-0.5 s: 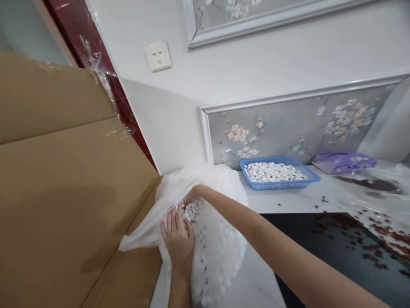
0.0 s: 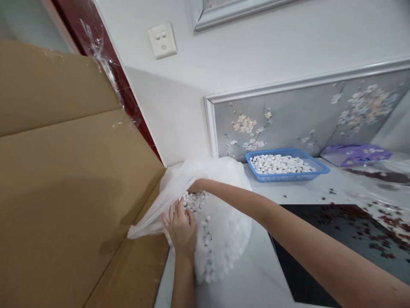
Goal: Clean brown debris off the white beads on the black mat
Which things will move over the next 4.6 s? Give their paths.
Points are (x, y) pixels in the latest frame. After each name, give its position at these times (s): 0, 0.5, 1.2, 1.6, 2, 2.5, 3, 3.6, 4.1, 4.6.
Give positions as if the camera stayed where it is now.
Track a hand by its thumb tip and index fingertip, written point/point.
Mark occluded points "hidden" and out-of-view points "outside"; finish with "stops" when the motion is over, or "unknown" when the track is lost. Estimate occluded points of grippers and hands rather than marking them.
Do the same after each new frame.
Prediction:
white plastic bag of beads: (205, 216) (204, 216) (204, 208) stops
handful of white beads: hidden (190, 186) (311, 198) (294, 183) (289, 182) (290, 182) (299, 189) stops

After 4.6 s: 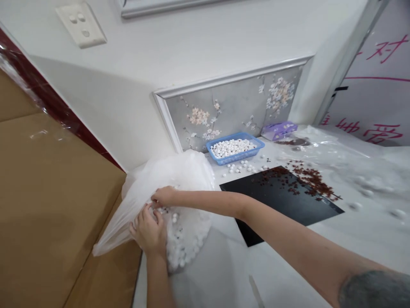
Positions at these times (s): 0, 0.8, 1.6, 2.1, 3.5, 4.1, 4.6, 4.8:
handful of white beads: (157, 204) (208, 150) (233, 166) (232, 168) (235, 171) stops
handful of white beads: hidden hidden hidden hidden hidden (160, 202) (164, 188) (174, 177)
right hand: (153, 208)/(156, 204) (204, 154)/(203, 155) (230, 170)/(228, 167) (229, 172)/(225, 167) (163, 213)/(155, 204) (153, 207)/(157, 202) (154, 195)/(162, 190) (165, 185)/(172, 181)

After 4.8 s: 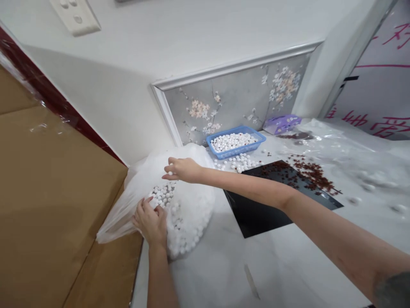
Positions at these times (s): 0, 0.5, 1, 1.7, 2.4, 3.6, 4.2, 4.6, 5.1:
handful of white beads: (172, 171) (221, 164) (224, 164) (227, 165) (227, 165) (227, 165) hidden hidden hidden
right hand: (163, 179)/(170, 174) (217, 168)/(220, 165) (219, 166)/(222, 163) (248, 144)/(245, 150) (257, 149)/(258, 148) (260, 160)/(259, 161) (196, 172)/(195, 173) (170, 206)/(160, 193) (163, 203)/(166, 194)

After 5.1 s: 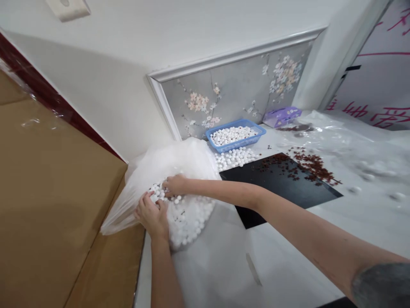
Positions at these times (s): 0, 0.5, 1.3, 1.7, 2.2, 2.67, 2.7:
handful of white beads: (168, 188) (165, 181) (166, 167) (213, 152) (224, 157) stops
right hand: (164, 197)/(166, 188) (159, 189)/(165, 183) (158, 171)/(167, 171) (205, 155)/(211, 155) (219, 158)/(223, 156) (220, 161)/(221, 158) (220, 161)/(221, 159)

